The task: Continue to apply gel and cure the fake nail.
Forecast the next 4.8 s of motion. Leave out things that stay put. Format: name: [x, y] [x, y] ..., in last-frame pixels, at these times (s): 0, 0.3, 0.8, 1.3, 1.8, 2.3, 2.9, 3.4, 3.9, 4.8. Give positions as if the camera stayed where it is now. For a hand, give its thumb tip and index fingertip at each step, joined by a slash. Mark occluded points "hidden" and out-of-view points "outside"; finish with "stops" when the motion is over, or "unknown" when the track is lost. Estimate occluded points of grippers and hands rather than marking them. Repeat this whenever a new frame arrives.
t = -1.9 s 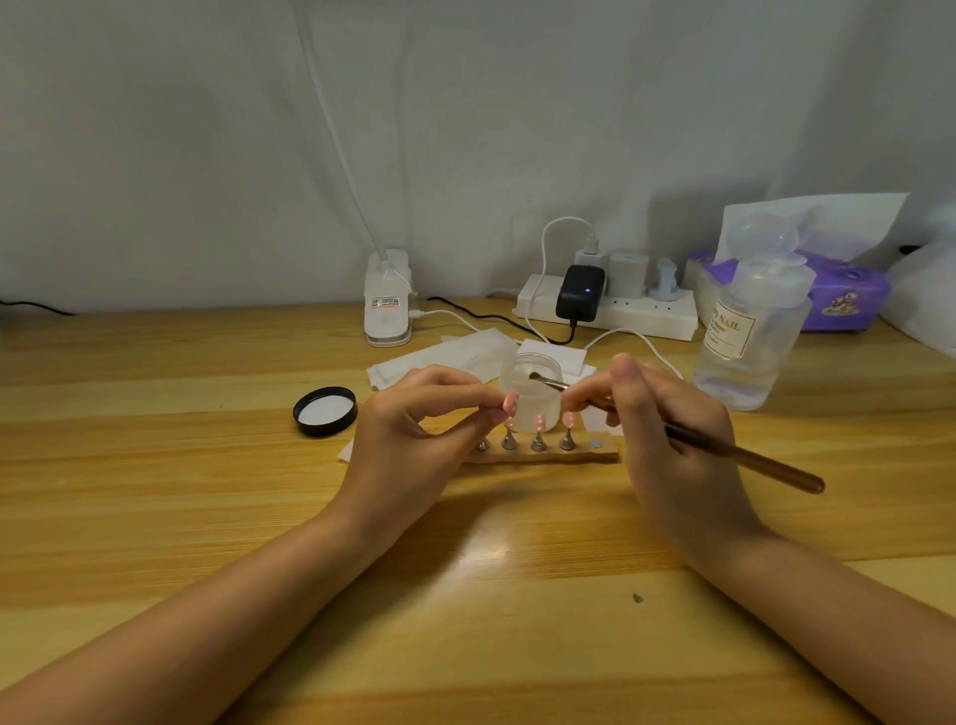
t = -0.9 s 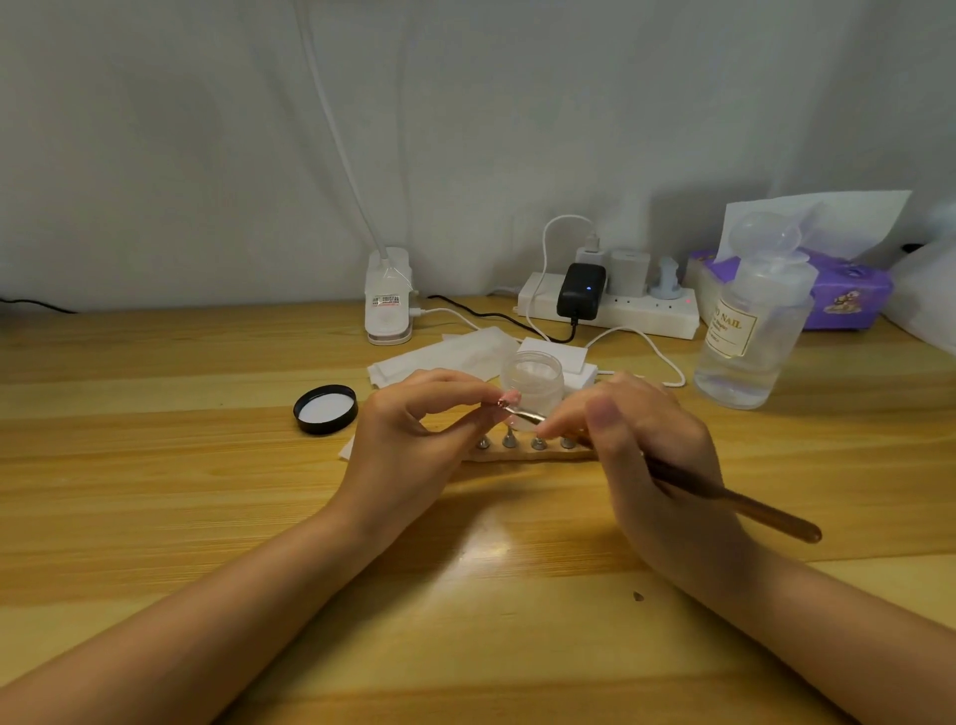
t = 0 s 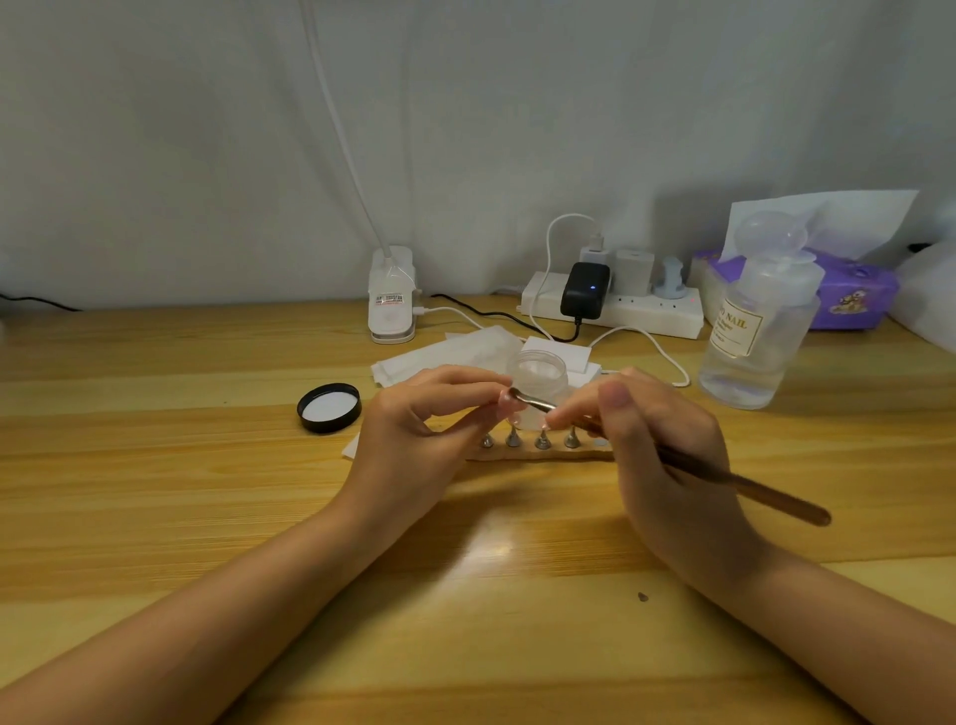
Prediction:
brown-handled nail brush: [672, 457] [678, 445] [677, 441] [702, 444] [702, 446] [676, 445] [686, 453] stops
right hand: [606, 372]/[547, 413] [623, 369]/[557, 402] [620, 366]/[554, 414] [641, 369]/[567, 434] [644, 367]/[568, 425] [620, 366]/[552, 405] [621, 373]/[554, 432] [617, 375]/[556, 428] [622, 373]/[562, 430] [626, 371]/[565, 424]

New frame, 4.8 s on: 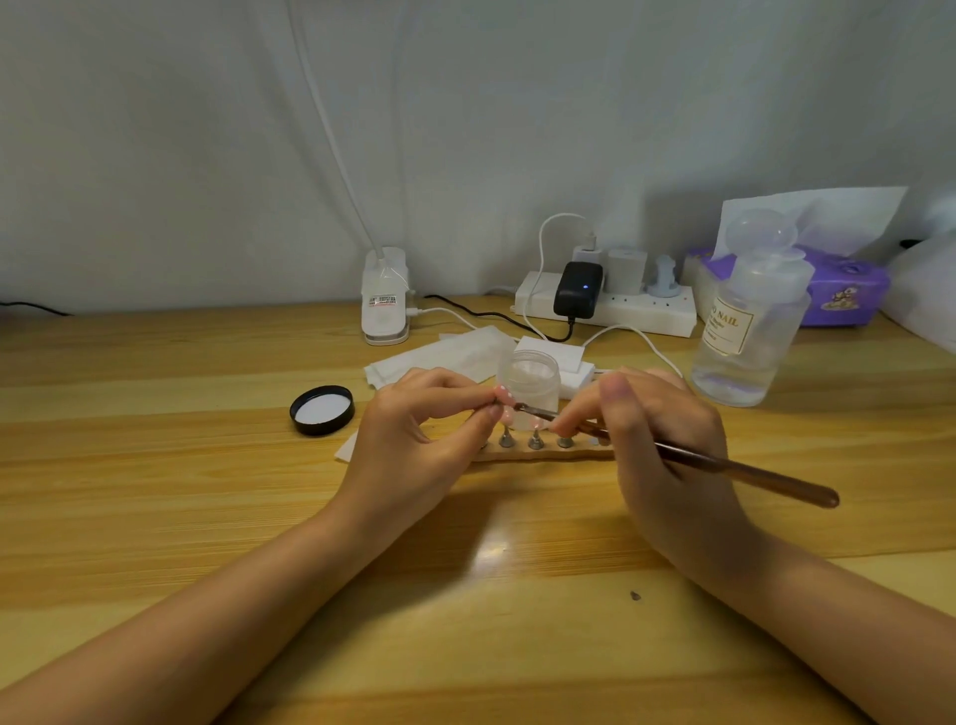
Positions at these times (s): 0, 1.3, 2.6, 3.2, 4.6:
brown-handled nail brush: [677, 454] [680, 461] [665, 384] [673, 451] [692, 446]
right hand: [615, 371]/[556, 424] [612, 371]/[558, 425] [614, 326]/[554, 390] [576, 375]/[537, 419] [616, 366]/[556, 426]

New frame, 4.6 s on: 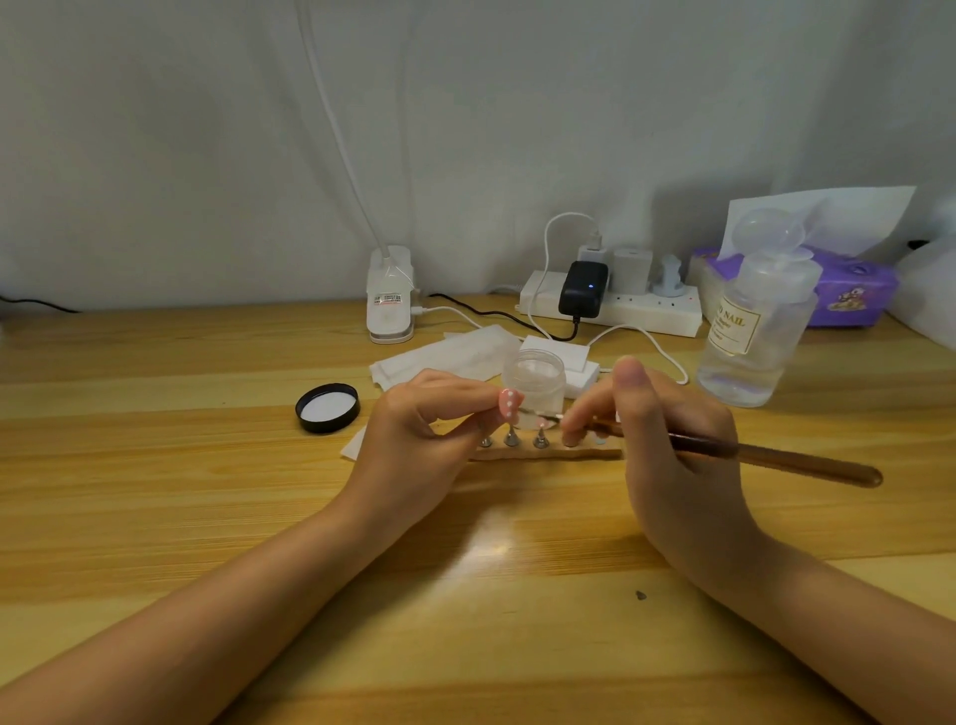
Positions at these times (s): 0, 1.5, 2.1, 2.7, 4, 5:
brown-handled nail brush: [699, 445] [698, 451] [653, 466] [698, 455] [693, 448] [685, 448]
left hand: [509, 412]/[518, 369] [517, 411]/[526, 381] [513, 411]/[525, 388] [520, 409]/[528, 377] [507, 414]/[514, 370] [510, 408]/[517, 370]
right hand: [623, 366]/[563, 425] [614, 365]/[567, 428] [577, 382]/[537, 419] [624, 367]/[569, 425] [623, 371]/[560, 431] [619, 373]/[553, 439]

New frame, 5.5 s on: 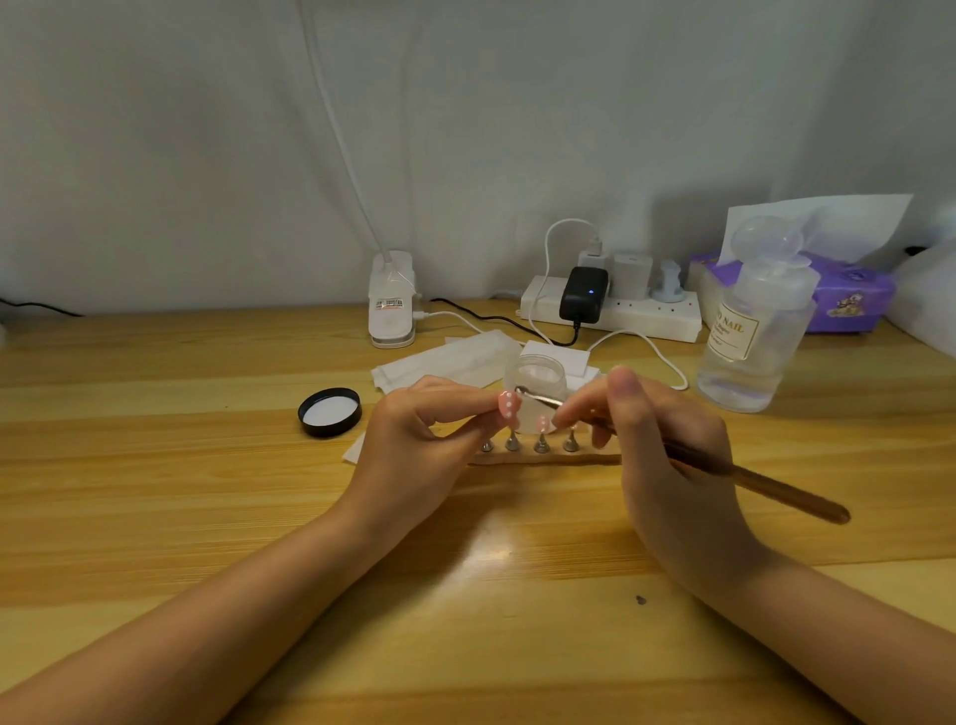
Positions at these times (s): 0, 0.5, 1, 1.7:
right hand: [615, 373]/[550, 419] [584, 378]/[544, 425] [616, 377]/[565, 436] [619, 373]/[569, 433]

